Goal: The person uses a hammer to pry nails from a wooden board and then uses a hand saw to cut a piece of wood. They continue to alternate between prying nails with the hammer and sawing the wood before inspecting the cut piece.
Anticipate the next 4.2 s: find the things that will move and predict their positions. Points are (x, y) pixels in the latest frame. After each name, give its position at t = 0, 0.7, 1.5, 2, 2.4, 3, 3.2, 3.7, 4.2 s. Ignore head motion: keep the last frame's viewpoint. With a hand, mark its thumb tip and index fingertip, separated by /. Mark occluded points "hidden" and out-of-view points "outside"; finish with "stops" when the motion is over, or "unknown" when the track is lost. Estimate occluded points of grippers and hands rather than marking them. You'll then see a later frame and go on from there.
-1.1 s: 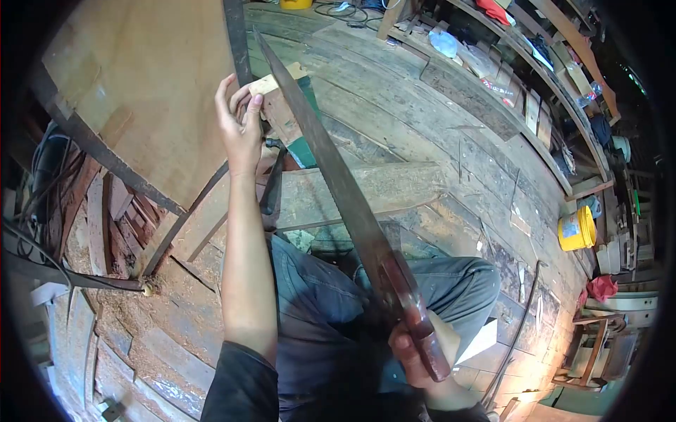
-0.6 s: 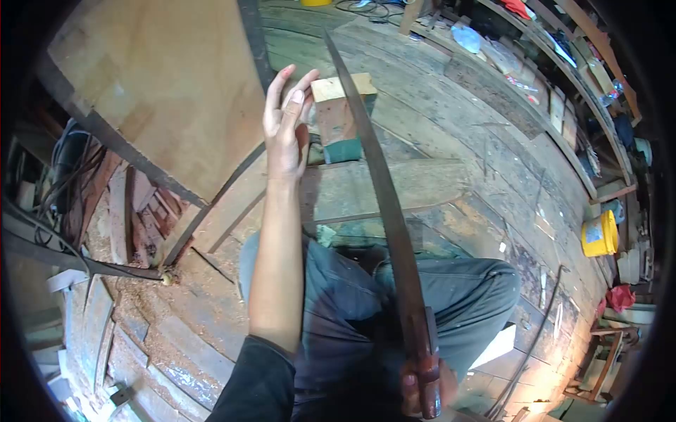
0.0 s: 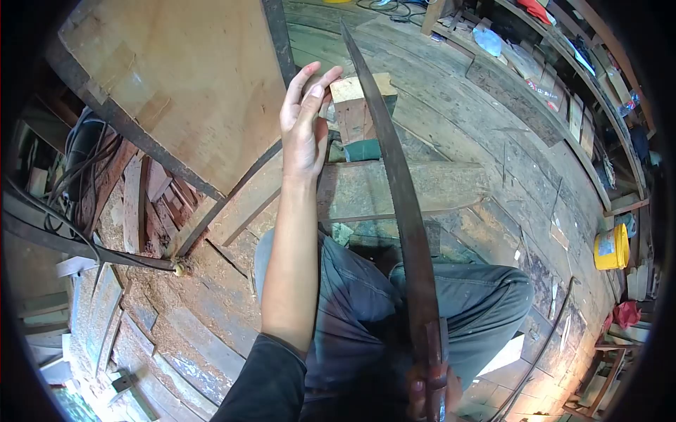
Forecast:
hand saw with red handle: (408, 216) (412, 218) (500, 135) (458, 188) stops
wooden block with green paint: (359, 116) (364, 119) (371, 115) (365, 116) (363, 117) (362, 117) (362, 117) (370, 120) (388, 192)
left hand: (318, 83)/(318, 65) (352, 93)/(329, 64) (355, 95)/(331, 67) (347, 95)/(320, 69) (339, 95)/(315, 70) (341, 96)/(312, 71) (341, 96)/(311, 70) (354, 105)/(325, 72) (360, 144)/(358, 115)
right hand: (410, 379)/(414, 367) (410, 368)/(416, 365) (480, 239)/(475, 241) (445, 243)/(453, 238) (472, 379)/(441, 353) outside outside (482, 232)/(464, 243) (438, 219)/(439, 209)

